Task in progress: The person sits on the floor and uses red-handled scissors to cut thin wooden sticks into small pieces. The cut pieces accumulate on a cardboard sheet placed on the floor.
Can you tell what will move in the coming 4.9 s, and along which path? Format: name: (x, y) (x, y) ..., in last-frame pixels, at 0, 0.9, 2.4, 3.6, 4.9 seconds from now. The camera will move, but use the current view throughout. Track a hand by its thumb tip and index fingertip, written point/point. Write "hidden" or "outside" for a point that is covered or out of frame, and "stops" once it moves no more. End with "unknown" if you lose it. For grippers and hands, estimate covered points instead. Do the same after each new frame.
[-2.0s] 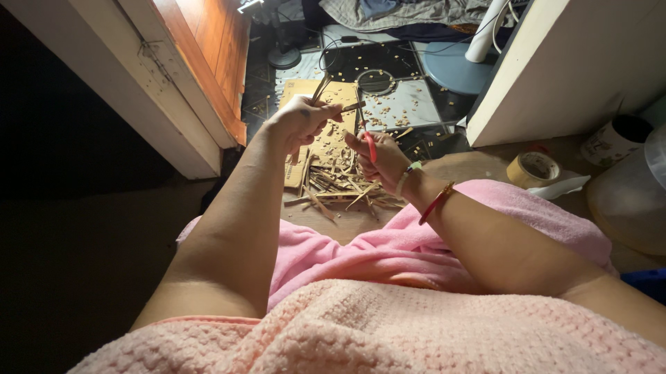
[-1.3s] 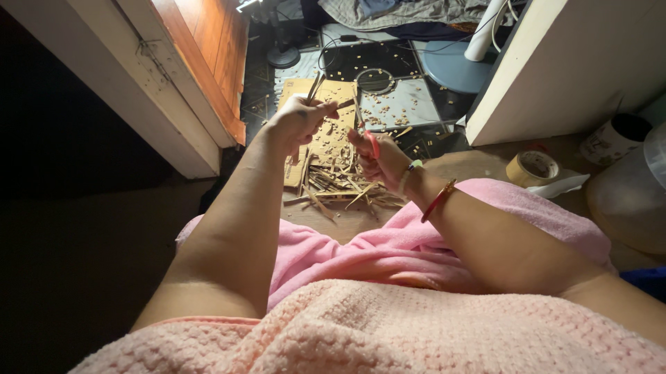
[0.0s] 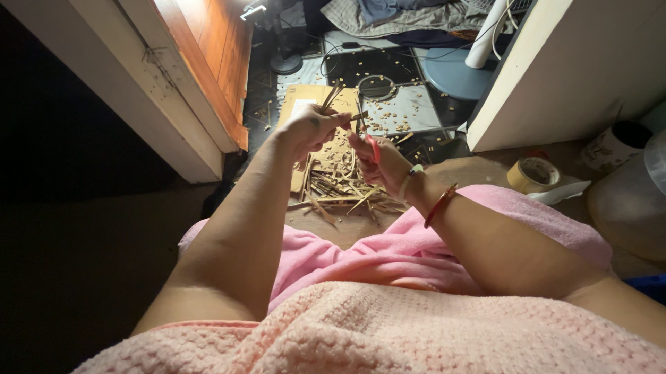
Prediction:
bunch of thin wooden sticks: (329, 105) (329, 99) (332, 96) stops
left hand: (352, 117)/(348, 126) (352, 109)/(350, 121) (350, 104)/(352, 115) (350, 98)/(344, 106) (349, 97)/(349, 110)

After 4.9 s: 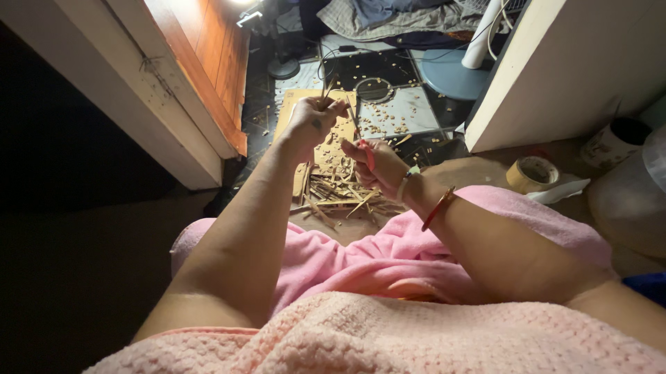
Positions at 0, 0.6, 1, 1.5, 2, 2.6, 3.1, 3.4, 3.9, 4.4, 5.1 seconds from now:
left hand: (345, 102)/(345, 115) (347, 106)/(351, 119) (345, 108)/(343, 119) (343, 110)/(342, 120) (346, 110)/(346, 119) (339, 107)/(340, 120) (343, 109)/(342, 120) (341, 109)/(340, 122) (333, 106)/(336, 118) (336, 112)/(339, 124) (339, 115)/(338, 128)
right hand: (345, 141)/(364, 156) (350, 132)/(375, 156) (349, 132)/(373, 155) (336, 145)/(363, 160) (345, 135)/(362, 152) (341, 137)/(367, 157) (346, 131)/(368, 154) (339, 144)/(363, 159) (339, 142)/(364, 165) (335, 151)/(355, 165) (341, 144)/(361, 160)

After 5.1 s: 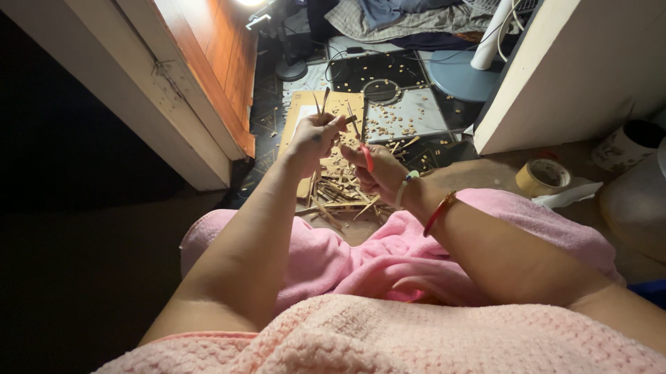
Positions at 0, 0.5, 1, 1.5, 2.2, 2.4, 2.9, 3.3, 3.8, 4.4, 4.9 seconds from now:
red-handled scissors: (362, 144) (362, 147) (361, 148) (362, 146) (363, 149) (360, 151) (361, 148) (359, 150) (362, 150) (361, 153) (361, 163)
bunch of thin wooden sticks: (322, 111) (324, 116) (328, 112) (324, 112) (325, 113) (320, 111) (323, 112) (327, 111) (328, 112) (330, 119) (323, 128)
left hand: (344, 119)/(344, 131) (348, 126)/(347, 135) (344, 120)/(347, 131) (345, 119)/(346, 130) (345, 121)/(347, 130) (339, 117)/(342, 128) (344, 120)/(346, 129) (345, 120)/(347, 128) (345, 119)/(347, 133) (348, 126)/(352, 135) (343, 132)/(344, 144)
right hand: (346, 148)/(366, 164) (344, 148)/(371, 169) (345, 146)/(370, 168) (343, 150)/(365, 165) (343, 152)/(363, 167) (344, 147)/(370, 171) (346, 144)/(373, 168) (339, 153)/(360, 169) (344, 148)/(371, 169) (347, 150)/(364, 169) (346, 161)/(368, 182)

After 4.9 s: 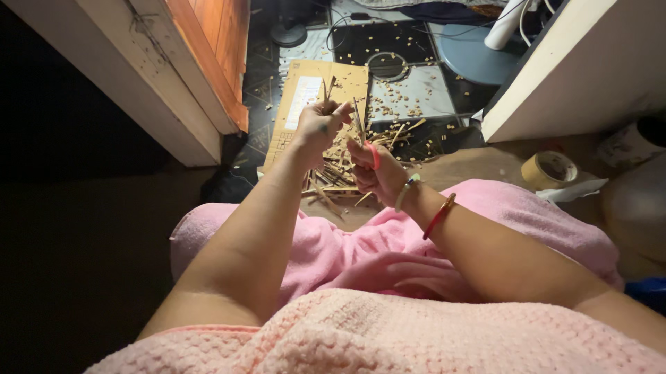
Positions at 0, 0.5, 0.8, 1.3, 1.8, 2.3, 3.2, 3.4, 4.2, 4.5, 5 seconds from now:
red-handled scissors: (366, 142) (365, 142) (363, 148) (361, 149) (369, 150) (367, 144) (366, 131) (368, 126) (364, 119) (368, 117) (369, 127)
bunch of thin wooden sticks: (327, 100) (330, 108) (327, 111) (334, 117) (332, 118) (326, 116) (331, 109) (330, 100) (322, 85) (327, 86) (328, 88)
left hand: (348, 106)/(348, 119) (351, 109)/(351, 127) (342, 110)/(346, 128) (348, 116)/(350, 133) (350, 133)/(338, 143) (334, 115)/(340, 129) (339, 109)/(341, 114) (338, 101)/(341, 106) (340, 86)/(343, 91) (348, 94)/(352, 102) (346, 95)/(349, 106)
right hand: (351, 139)/(372, 162) (354, 139)/(366, 162) (346, 148)/(363, 165) (352, 147)/(369, 171) (358, 148)/(374, 172) (352, 141)/(361, 164) (353, 141)/(361, 136) (351, 137)/(355, 133) (351, 125)/(360, 127) (357, 122)/(362, 131) (354, 135)/(365, 143)

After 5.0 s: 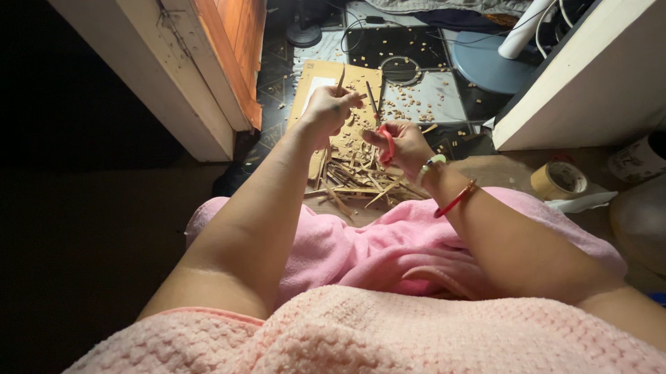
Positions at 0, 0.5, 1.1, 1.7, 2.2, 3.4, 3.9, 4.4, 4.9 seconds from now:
red-handled scissors: (380, 126) (383, 125) (386, 129) (391, 128) (395, 131) stops
bunch of thin wooden sticks: (340, 87) (349, 93) (356, 91) (360, 90) (363, 90) (375, 99) (377, 104) stops
left hand: (358, 95)/(360, 106) (365, 101)/(367, 115) (368, 99)/(370, 113) (373, 98)/(373, 115) (372, 100)/(374, 114) (379, 99)/(378, 113) (379, 102)/(381, 115) (372, 100)/(376, 113) (378, 104)/(381, 120)
right hand: (364, 133)/(375, 142) (372, 128)/(379, 141) (374, 132)/(385, 145) (378, 131)/(388, 144) (387, 131)/(391, 148) (388, 132)/(395, 143) (386, 135)/(391, 148) stops

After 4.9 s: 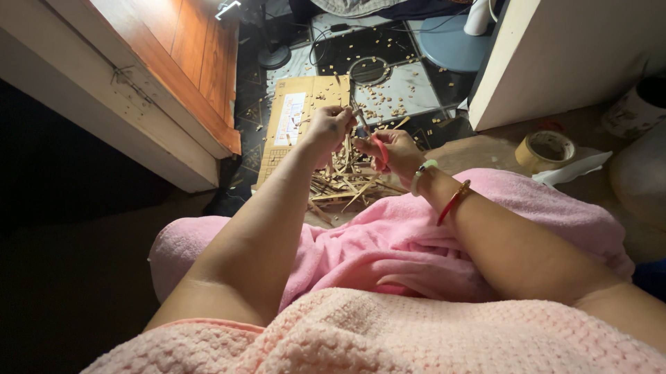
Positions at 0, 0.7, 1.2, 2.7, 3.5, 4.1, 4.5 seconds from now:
left hand: (350, 109)/(357, 123) (348, 109)/(354, 125) (345, 107)/(352, 121) (345, 102)/(352, 115) (344, 101)/(350, 114) (324, 105)/(328, 116) (290, 100)/(309, 124)

